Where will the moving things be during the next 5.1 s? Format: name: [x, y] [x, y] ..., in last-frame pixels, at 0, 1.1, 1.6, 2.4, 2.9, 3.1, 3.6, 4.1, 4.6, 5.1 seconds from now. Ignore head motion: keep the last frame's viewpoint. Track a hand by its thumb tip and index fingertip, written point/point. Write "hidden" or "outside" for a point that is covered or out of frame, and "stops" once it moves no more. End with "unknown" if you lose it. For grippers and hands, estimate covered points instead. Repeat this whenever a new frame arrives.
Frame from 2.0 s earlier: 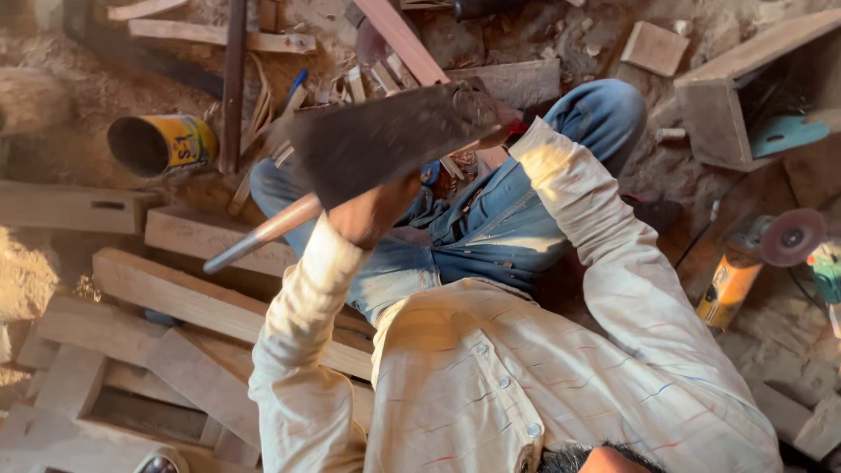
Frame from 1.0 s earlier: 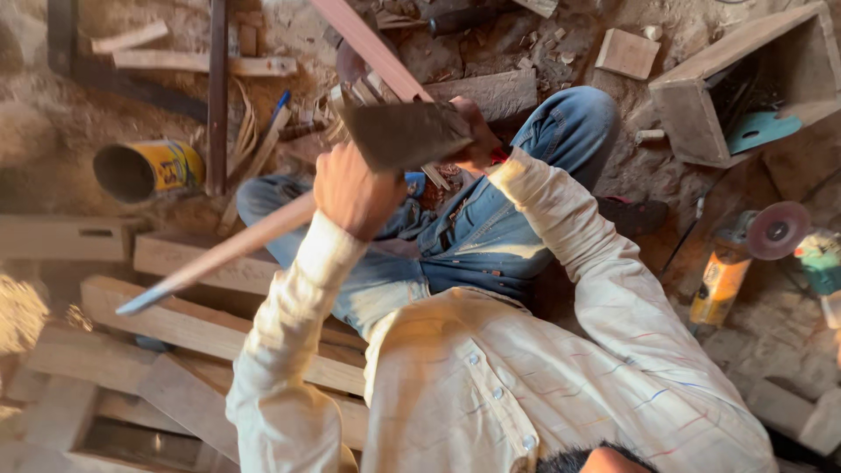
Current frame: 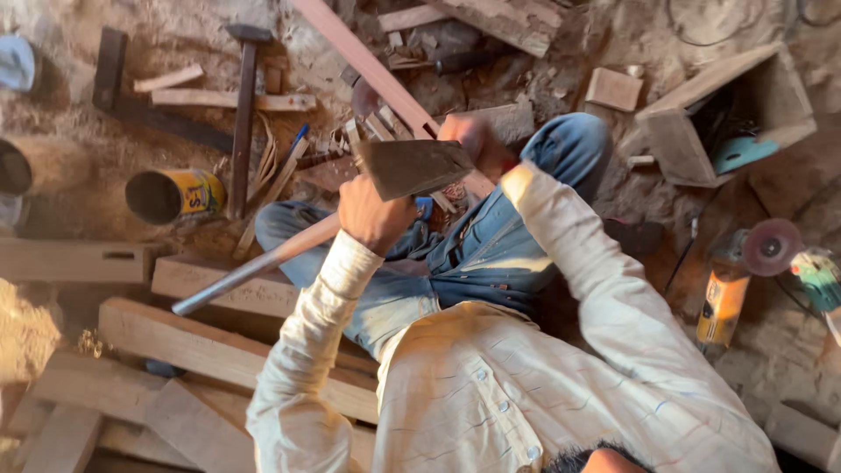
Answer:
steel adze with wooden handle: [398, 175] [291, 194] [372, 140] [390, 157] [338, 172] [313, 185] [286, 221] [298, 227] [322, 234] [308, 235]
chisel with orange handle: [453, 134] [452, 121] hidden hidden [488, 139] [498, 78] [506, 116] [512, 141] stops
left hand: [408, 188]/[411, 175] [385, 156]/[371, 142] [408, 152]/[409, 128] [397, 162]/[395, 144] [407, 152]/[398, 122] [392, 146]/[372, 126] [349, 170]/[325, 171] [363, 170]/[347, 186] [388, 184]/[365, 183] [370, 177]/[354, 185]
right hand: [453, 161]/[456, 152] [429, 137]/[445, 129] [423, 162]/[434, 148] [433, 145]/[440, 139] [477, 114]/[470, 126] [514, 49]/[524, 51] [579, 99]/[588, 101] [549, 237]/[555, 236] [540, 255]/[544, 252] [539, 261]/[545, 253]

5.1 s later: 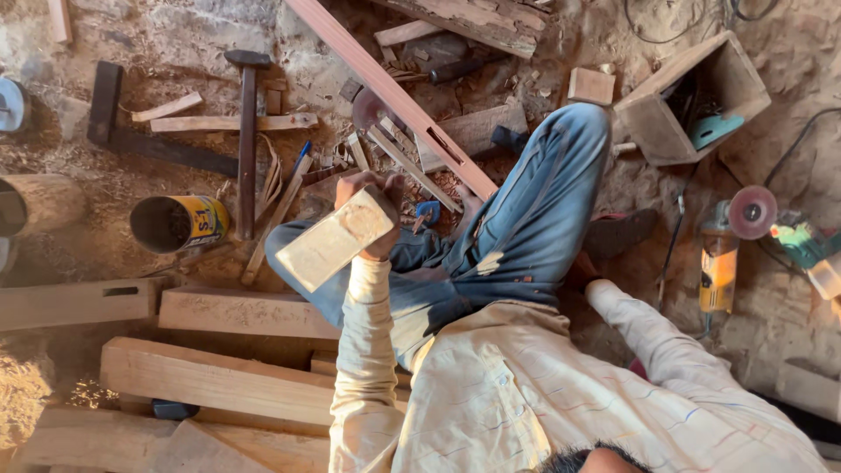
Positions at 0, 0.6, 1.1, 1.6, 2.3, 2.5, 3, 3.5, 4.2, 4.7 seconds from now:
steel adze with wooden handle: [338, 236] [305, 221] [323, 211] [354, 168] [355, 186] [355, 188] [354, 190] [365, 194] [385, 186] [421, 168]
chisel with orange handle: [511, 139] [511, 139] [526, 133] [542, 36] [489, 89] [494, 86] [488, 91] [488, 87] hidden hidden
long pinkish wooden rail with mortise slot: [396, 96] [416, 97] stops
left hand: [394, 175]/[380, 183] [353, 169]/[337, 170] [381, 152]/[373, 166] [404, 160]/[366, 127] [384, 175]/[401, 146] [410, 170]/[408, 142] [409, 174]/[410, 145] [421, 168]/[424, 153] [458, 151]/[421, 84] [469, 151]/[446, 103]
right hand: [542, 257]/[545, 249] [536, 108]/[530, 100] [591, 136]/[602, 131] [580, 4]/outside [495, 65]/[503, 71] [500, 62]/[512, 70] [500, 64]/[509, 69] [503, 51]/[508, 57] [442, 144]/[449, 136] [432, 148]/[440, 140]

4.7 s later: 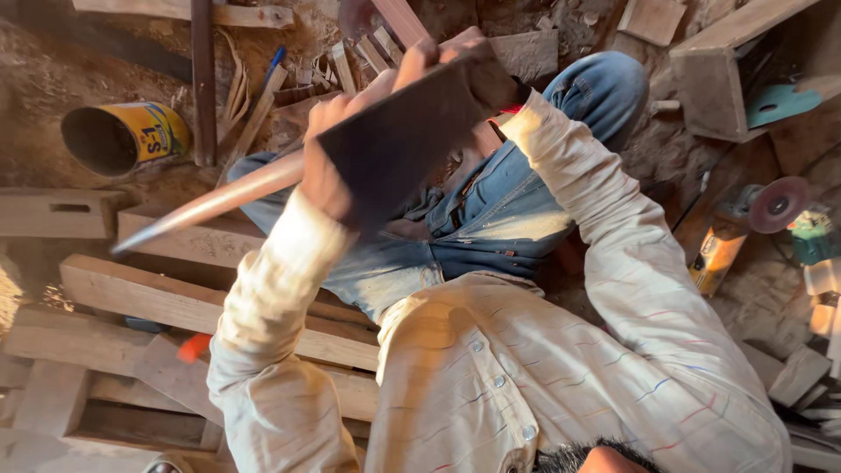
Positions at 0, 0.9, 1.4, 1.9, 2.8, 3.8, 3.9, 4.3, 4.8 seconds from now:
steel adze with wooden handle: [394, 138] [397, 119] [382, 79] [258, 140] [304, 161] [346, 200] [385, 171] [406, 172] [423, 166]
chisel with orange handle: hidden hidden hidden [490, 53] [521, 52] hidden hidden hidden hidden
left hand: [457, 125]/[437, 53] [443, 111]/[442, 47] [448, 103]/[434, 51] [259, 79]/[330, 60] [393, 128]/[353, 94] [470, 195]/[414, 91] [467, 163]/[447, 74] [444, 159]/[437, 107] [450, 156]/[443, 79]
right hand: [423, 89]/[433, 81] [412, 88]/[425, 80] [415, 74]/[428, 66] [454, 75]/[471, 64] [519, 41]/[532, 36] [443, 108]/[460, 102] [446, 114]/[463, 108] stops

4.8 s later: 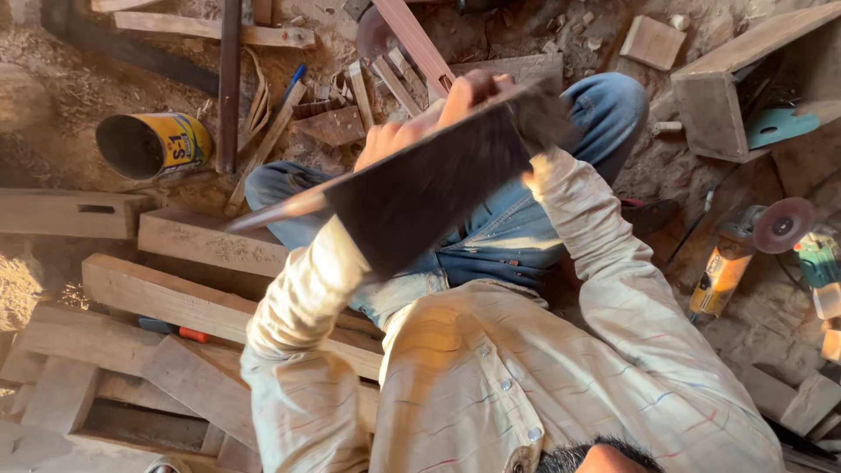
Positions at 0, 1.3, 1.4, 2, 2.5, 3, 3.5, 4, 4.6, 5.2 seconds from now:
steel adze with wooden handle: [434, 177] [379, 144] [355, 172] [335, 200] [360, 209] [364, 212] [408, 203] [441, 176] [434, 129] [357, 165]
chisel with orange handle: hidden hidden [528, 80] [501, 68] [480, 89] hidden hidden hidden hidden hidden
left hand: [459, 168]/[455, 98] [479, 174]/[454, 117] [469, 161]/[432, 93] [430, 173]/[367, 122] [454, 204]/[388, 137] [447, 184]/[428, 141] [468, 186]/[446, 147] [445, 179]/[442, 156] [504, 153]/[474, 116] [498, 166]/[451, 99]
right hand: [456, 134]/[474, 131] [438, 94]/[460, 93] [482, 82]/[503, 80] [478, 59]/[497, 59] [445, 96]/[471, 97] [462, 137]/[486, 134] [464, 149]/[486, 145] [446, 144]/[467, 138] [443, 126]/[462, 121] [413, 155]/[430, 150]

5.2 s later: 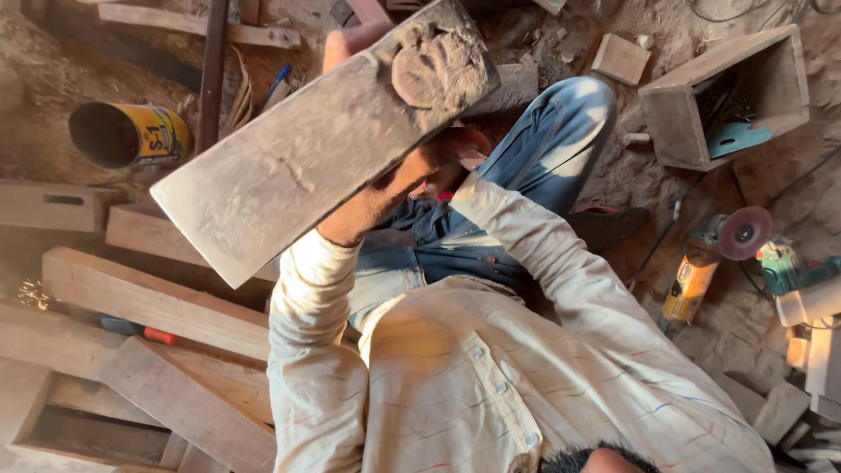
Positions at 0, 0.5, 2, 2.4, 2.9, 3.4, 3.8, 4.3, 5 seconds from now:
steel adze with wooden handle: [328, 142] [320, 170] [295, 188] [269, 186] [291, 183] [306, 196] [361, 215] [390, 150] [379, 141]
chisel with orange handle: hidden [520, 67] [465, 58] [430, 124] [472, 66] [460, 78] [445, 102] hidden hidden
left hand: [468, 147]/[421, 80] [416, 154]/[353, 92] [379, 174]/[316, 118] [348, 167]/[287, 119] [295, 135]/[297, 110] [393, 163]/[328, 123] [410, 156]/[394, 140] [424, 140]/[406, 109] [425, 130]/[421, 77]
right hand: [390, 153]/[407, 148] [493, 71]/[508, 64] [436, 53]/[451, 47] [406, 126]/[421, 108] [455, 79]/[474, 72] [433, 88]/[448, 79] [419, 103]/[437, 103] stops

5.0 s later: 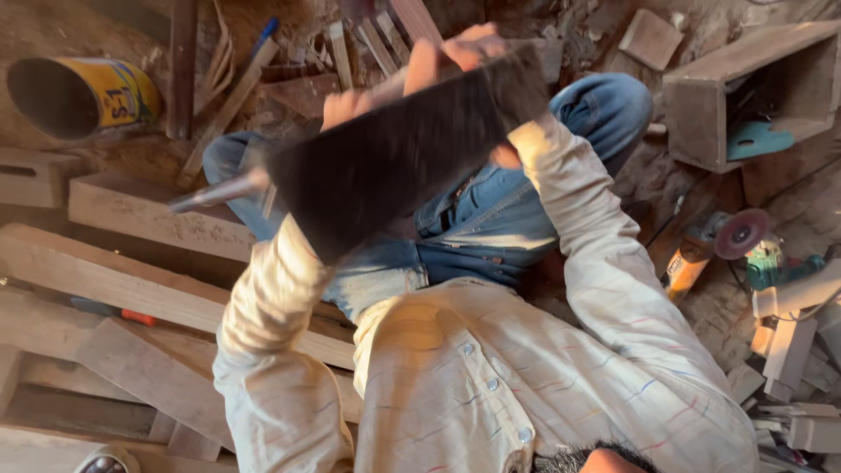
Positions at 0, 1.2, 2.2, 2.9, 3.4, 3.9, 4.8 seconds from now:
steel adze with wooden handle: [394, 145] [366, 182] [373, 170] [412, 173] [414, 117] [400, 126] [360, 196]
chisel with orange handle: hidden [521, 41] [486, 48] [468, 77] [471, 66] [474, 55] [477, 67]
left hand: [446, 134]/[448, 75] [454, 174]/[410, 104] [461, 178]/[416, 98] [475, 171]/[440, 95] [495, 129]/[478, 54] [467, 129]/[464, 77] [459, 195]/[425, 129]
right hand: [442, 90]/[461, 91] [499, 52]/[511, 52] [485, 105]/[474, 96] [438, 136]/[443, 111] [433, 127]/[436, 93] [413, 120]/[419, 82] [449, 90]/[468, 64]

